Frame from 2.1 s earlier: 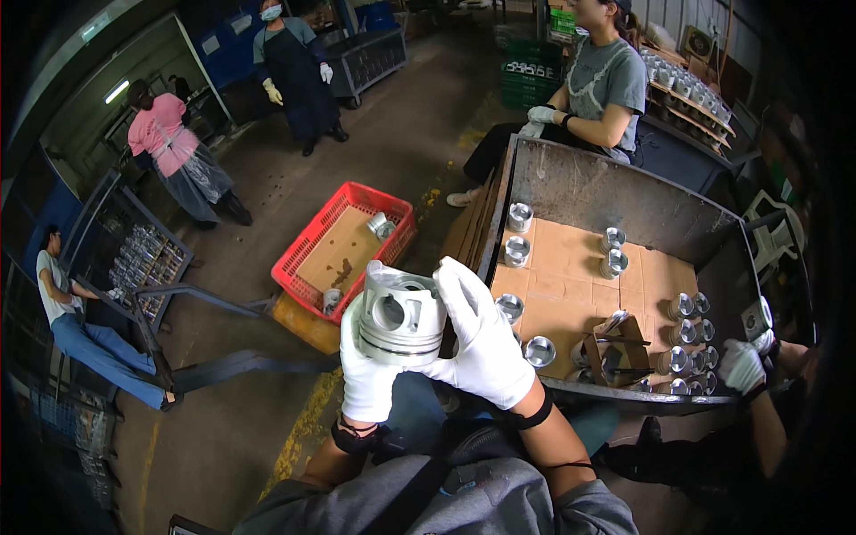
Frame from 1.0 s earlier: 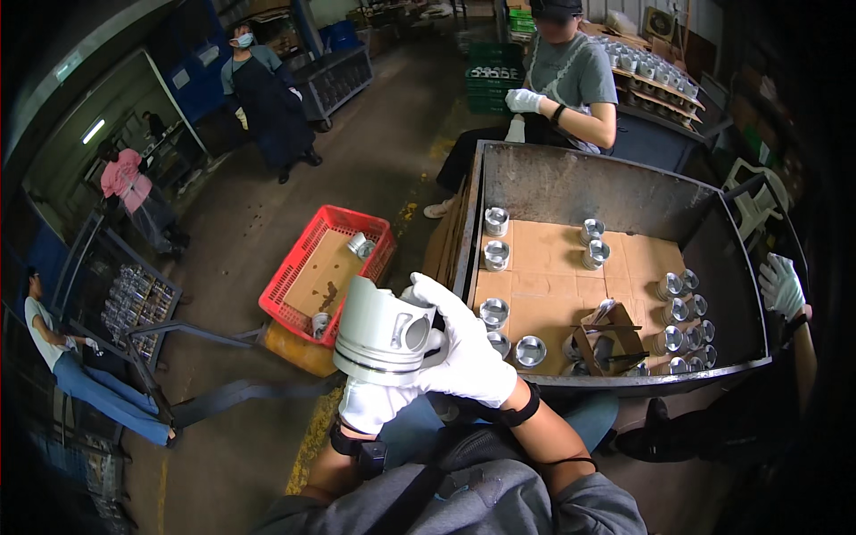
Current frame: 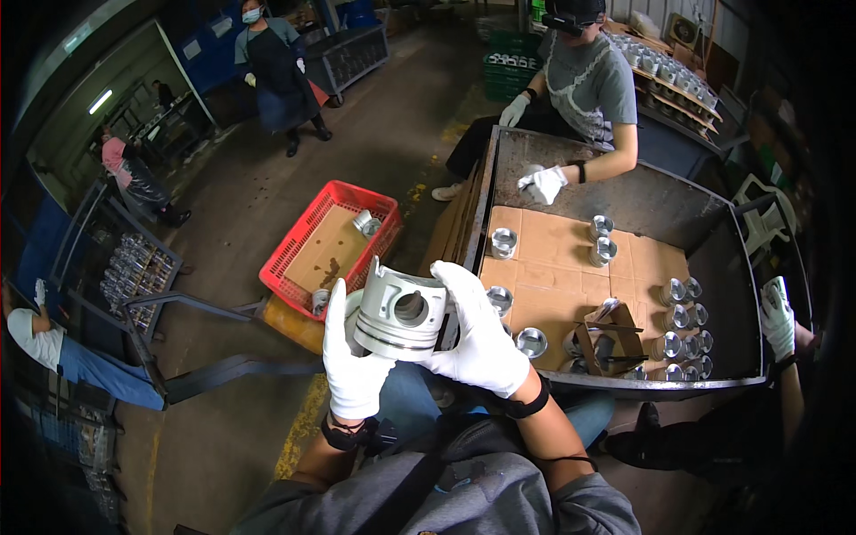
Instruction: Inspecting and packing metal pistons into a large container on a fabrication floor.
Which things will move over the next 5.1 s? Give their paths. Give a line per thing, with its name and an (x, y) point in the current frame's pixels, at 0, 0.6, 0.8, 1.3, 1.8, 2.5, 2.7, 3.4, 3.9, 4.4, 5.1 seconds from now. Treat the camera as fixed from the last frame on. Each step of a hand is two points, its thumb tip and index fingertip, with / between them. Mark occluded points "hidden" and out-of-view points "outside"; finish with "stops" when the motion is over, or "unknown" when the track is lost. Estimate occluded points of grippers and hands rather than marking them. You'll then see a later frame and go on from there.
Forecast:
silver metal piston: (400, 314) (412, 310) (411, 305) (414, 306) (374, 327) (366, 344) (373, 339) (354, 339) (328, 353) (308, 349) (248, 335)
left hand: (404, 338)/(339, 282) (415, 371)/(361, 284) (421, 367)/(360, 284) (398, 352)/(381, 285) (345, 365)/(379, 297) (314, 334)/(345, 290) (352, 362)/(339, 289) (379, 362)/(343, 295) (292, 350)/(271, 304) (270, 320)/(297, 299) (265, 346)/(223, 320)
right hand: (417, 353)/(436, 268) (426, 344)/(450, 289) (428, 343)/(452, 285) (421, 351)/(456, 280) (407, 380)/(419, 325) (414, 383)/(439, 279) (415, 384)/(439, 279) (390, 386)/(376, 332) (420, 334)/(442, 333) (315, 407)/(299, 366) (393, 333)/(391, 326)

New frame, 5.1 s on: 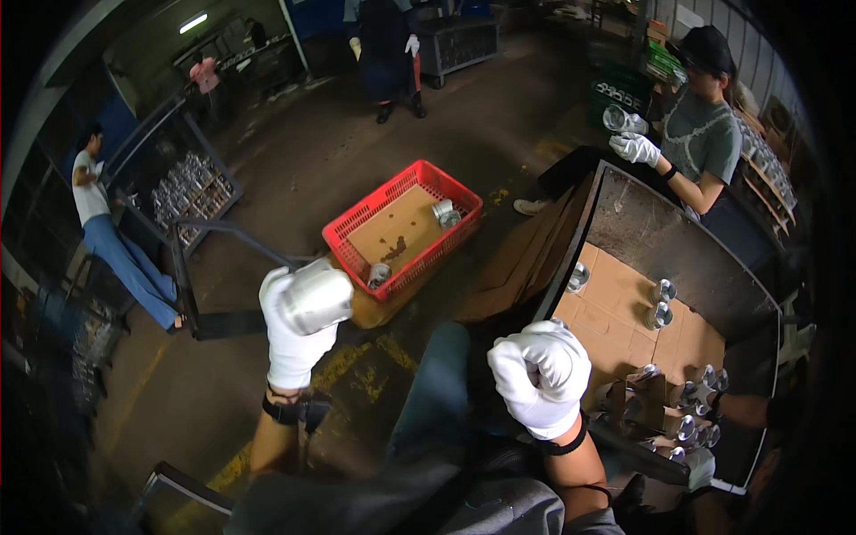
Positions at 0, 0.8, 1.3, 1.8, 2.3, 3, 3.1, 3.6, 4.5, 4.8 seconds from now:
silver metal piston: (317, 298) (386, 315) (435, 310) (606, 326) (617, 338) (586, 350) stops
silver metal piston: (576, 277) (576, 277) (576, 277) (576, 277) (576, 277) (576, 277) (576, 277) (590, 300) (628, 334) (562, 368)
left hand: (332, 315)/(296, 276) (400, 336)/(355, 275) (453, 346)/(395, 266) (515, 396)/(534, 323) (526, 413)/(542, 394) (517, 404)/(540, 399) (525, 401)/(542, 394) (535, 411)/(538, 405) (546, 404)/(564, 359) (535, 397)/(529, 325)
right hand: (496, 352)/(501, 346) (492, 357)/(519, 299) (485, 373)/(502, 321) (615, 348)/(611, 335) (606, 336)/(608, 333) (568, 340)/(567, 340) (569, 301)/(569, 301) (585, 300)/(591, 298) (612, 350)/(620, 335) (587, 351)/(562, 331)

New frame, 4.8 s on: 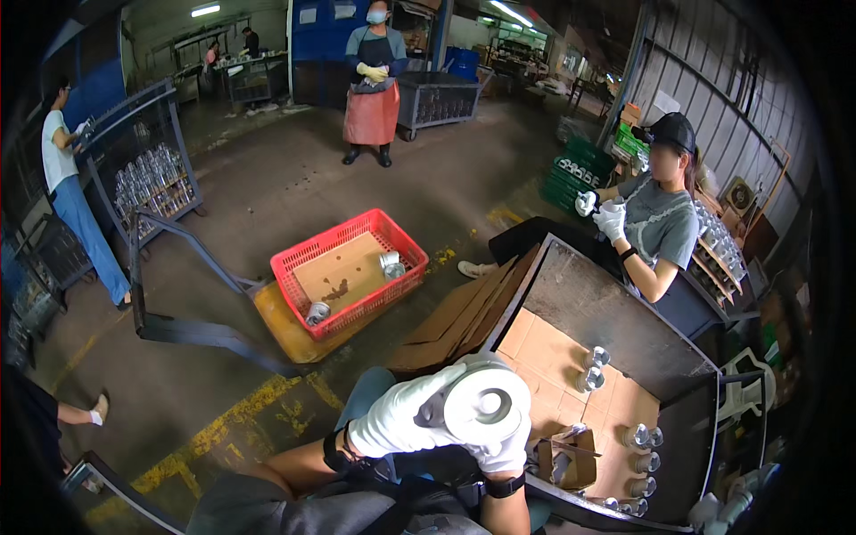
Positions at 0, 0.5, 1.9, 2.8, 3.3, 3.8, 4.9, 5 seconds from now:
silver metal piston: (483, 407) (460, 414) (448, 402) (463, 403) (480, 393) (424, 368) (444, 376) (448, 378)
left hand: (459, 434)/(454, 368) (437, 448)/(427, 375) (462, 349)/(451, 338) (406, 429)/(420, 379) (437, 423)/(447, 398) (389, 363)/(433, 363) (420, 388)/(391, 331) (415, 388)/(380, 328)
right hand: (511, 398)/(488, 378) (428, 420)/(428, 402) (453, 404)/(441, 405) (454, 396)/(438, 384) (484, 386)/(467, 380) (468, 408)/(493, 360) (425, 412)/(483, 359) (431, 413)/(485, 362)

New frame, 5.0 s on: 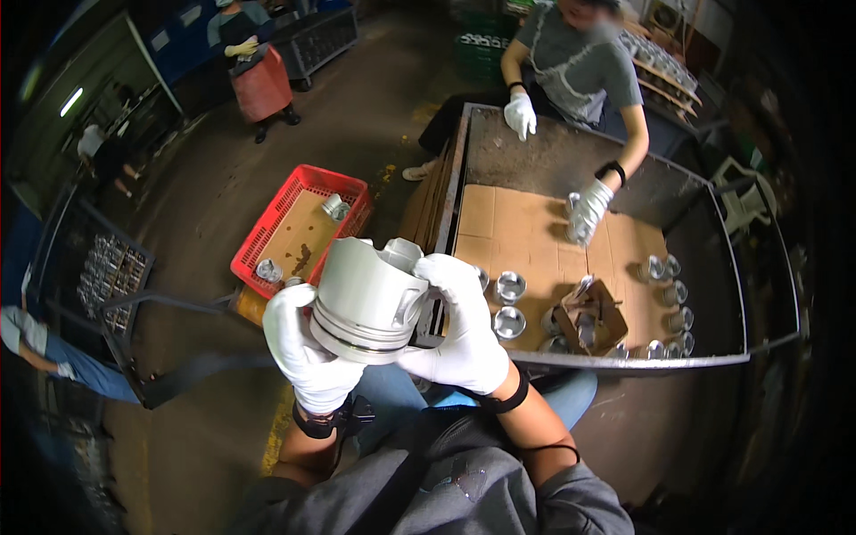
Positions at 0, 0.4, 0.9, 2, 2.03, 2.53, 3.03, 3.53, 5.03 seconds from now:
silver metal piston: (369, 302) (350, 314) (346, 313) (378, 302) (380, 301) (416, 301) (357, 334) (363, 332) (384, 315)
left hand: (372, 321)/(294, 279) (362, 309)/(343, 256) (326, 310)/(335, 273) (381, 327)/(315, 265) (382, 326)/(317, 266) (389, 380)/(355, 266) (307, 313)/(371, 273) (354, 335)/(327, 262) (385, 374)/(347, 275)
right hand: (398, 342)/(419, 265) (383, 368)/(404, 285) (471, 314)/(503, 329) (393, 343)/(416, 249) (395, 341)/(417, 250) (407, 342)/(467, 291) (402, 402)/(423, 340) (408, 378)/(446, 278) (387, 364)/(388, 331)

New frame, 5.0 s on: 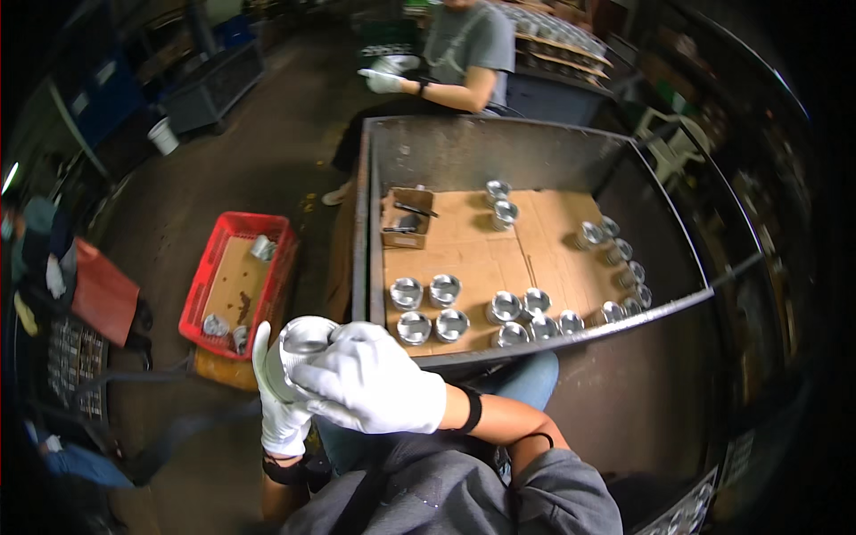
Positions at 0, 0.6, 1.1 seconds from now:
silver metal piston: (305, 356) (481, 257) (463, 254)
left hand: (318, 412)/(268, 323) (424, 386)/(421, 341) (417, 380)/(428, 363)
right hand: (319, 402)/(309, 371) (484, 243)/(481, 249) (467, 247)/(470, 248)

